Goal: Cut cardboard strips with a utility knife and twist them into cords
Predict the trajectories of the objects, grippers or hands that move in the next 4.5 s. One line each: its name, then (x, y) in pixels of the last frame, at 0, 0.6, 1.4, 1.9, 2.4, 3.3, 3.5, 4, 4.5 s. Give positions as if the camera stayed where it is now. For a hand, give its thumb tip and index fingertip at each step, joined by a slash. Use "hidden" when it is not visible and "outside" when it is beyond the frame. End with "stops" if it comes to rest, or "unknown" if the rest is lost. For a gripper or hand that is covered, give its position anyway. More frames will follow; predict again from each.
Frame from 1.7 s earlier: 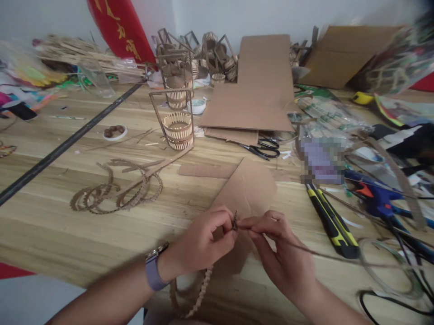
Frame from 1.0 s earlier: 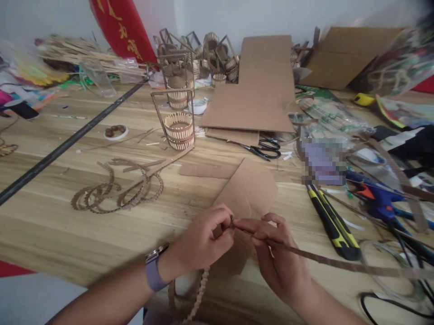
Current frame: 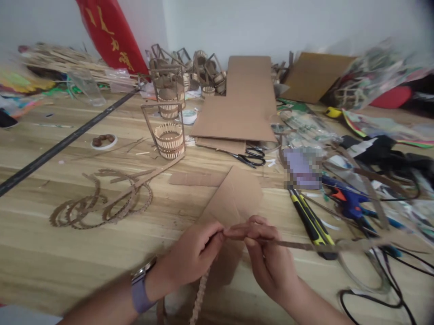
small flat cardboard sheet: (231, 212) (231, 212) (231, 212) (231, 212) (231, 212) (247, 224) (245, 222) (231, 231) (230, 236)
corrugated cardboard strip: (201, 289) (221, 229) hidden hidden hidden hidden hidden hidden hidden
thin brown paper strip: (305, 246) hidden (258, 118) (259, 118) (265, 109) (265, 118) stops
wide cardboard straightedge strip: (200, 180) (200, 180) (200, 180) (200, 180) (200, 180) (215, 178) (215, 176) (225, 184) (226, 214)
left hand: (224, 233)/(220, 250) (223, 224)/(222, 241) (228, 244)/(218, 207) unknown
right hand: (247, 236)/(239, 242) outside/(424, 141) (221, 241)/(214, 247) (234, 147)/(234, 141) (258, 135)/(260, 126) (239, 185)/(233, 177) (239, 179)/(235, 177) (252, 203)/(244, 185) (252, 230)/(248, 208)

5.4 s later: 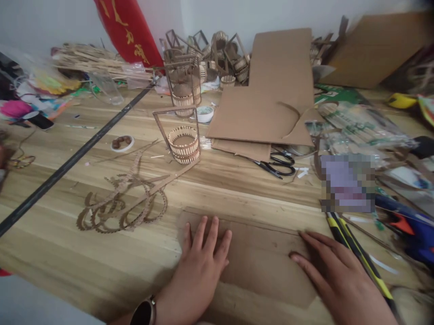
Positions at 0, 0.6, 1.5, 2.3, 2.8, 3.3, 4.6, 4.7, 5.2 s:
black and clear pen: hidden hidden hidden hidden hidden hidden (282, 200) (282, 198) (283, 251)
left hand: (221, 255)/(228, 233) (208, 250)/(231, 238) (222, 257)/(234, 236) (221, 253)/(235, 237) (208, 249)/(235, 239) (206, 249)/(235, 239) (226, 253)/(235, 235) (228, 254)/(234, 234) (224, 252)/(234, 234)
right hand: (298, 258)/(296, 234) (307, 259)/(307, 240) (307, 264)/(309, 242) (306, 259)/(309, 239) (304, 257)/(308, 238) (305, 257)/(307, 238) (273, 202)/(276, 208) (273, 202)/(274, 206) (268, 249)/(267, 244)

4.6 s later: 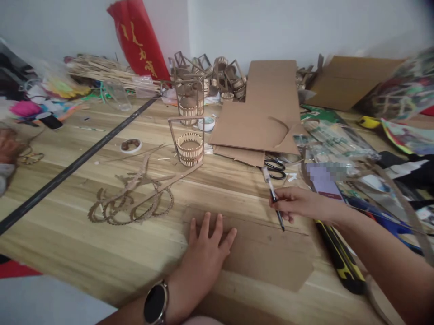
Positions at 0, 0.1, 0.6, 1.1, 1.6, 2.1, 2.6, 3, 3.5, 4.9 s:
black and clear pen: (275, 199) (275, 195) (276, 243) (276, 244) (276, 243) (277, 243) (277, 242) (303, 245) (336, 254) (252, 206)
left hand: (226, 248)/(234, 231) (228, 248)/(233, 230) (224, 246)/(233, 230) (208, 229)/(218, 217) (207, 230)/(218, 218) (212, 234)/(222, 219) (223, 242)/(237, 226) (219, 240)/(235, 227) (221, 241)/(236, 228) (231, 243)/(244, 226)
right hand: (268, 200)/(270, 206) (268, 199)/(268, 204) (264, 241)/(262, 237) (264, 242)/(262, 238) (265, 239)/(262, 238) (265, 239)/(262, 239) (266, 239)/(262, 237) (288, 244)/(291, 244) (304, 233)/(286, 226) (231, 211)/(234, 214)

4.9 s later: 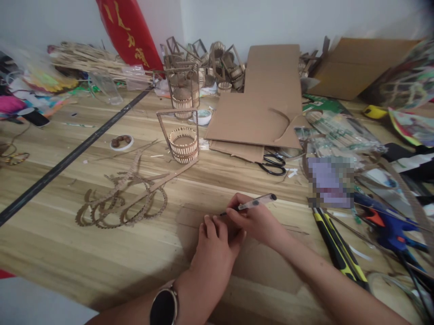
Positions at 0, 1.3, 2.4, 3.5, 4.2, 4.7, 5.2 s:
black and clear pen: (250, 205) hidden (310, 265) (327, 261) (259, 207) (299, 218) (373, 232)
left hand: (228, 242)/(242, 225) (225, 249)/(238, 227) (226, 249)/(237, 230) (226, 250)/(239, 230) (227, 249)/(241, 228) (228, 249)/(240, 228) (231, 251)/(239, 228)

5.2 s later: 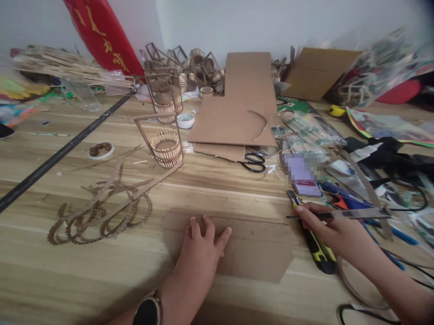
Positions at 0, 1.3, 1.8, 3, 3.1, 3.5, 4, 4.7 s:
black and clear pen: (336, 215) (182, 196) (221, 188) (260, 198) (262, 194) (225, 205) (230, 205) (233, 205)
left hand: (220, 250)/(226, 227) (216, 260)/(211, 224) stops
right hand: (295, 208)/(296, 219) (182, 208)/(179, 209) (215, 201)/(217, 205) (247, 212)/(252, 217) (246, 207)/(248, 210) (215, 213)/(216, 217) (216, 213)/(216, 216) (217, 211)/(217, 213)

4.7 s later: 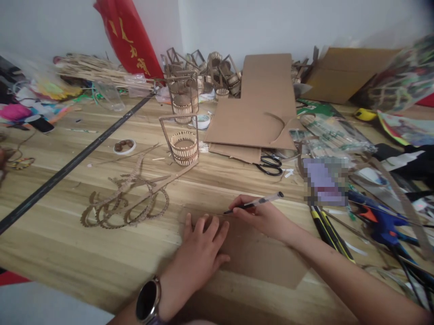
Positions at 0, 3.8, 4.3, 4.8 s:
black and clear pen: (254, 203) (257, 189) stops
yellow and black utility knife: (331, 235) (315, 239) (305, 241) (309, 254)
left hand: (227, 257)/(227, 224) (204, 215)/(216, 208) (242, 286)/(238, 220) (227, 292)/(232, 232)
right hand: (232, 210)/(231, 213) (312, 216)/(296, 219) (298, 223)/(288, 218) (296, 232)/(287, 227)

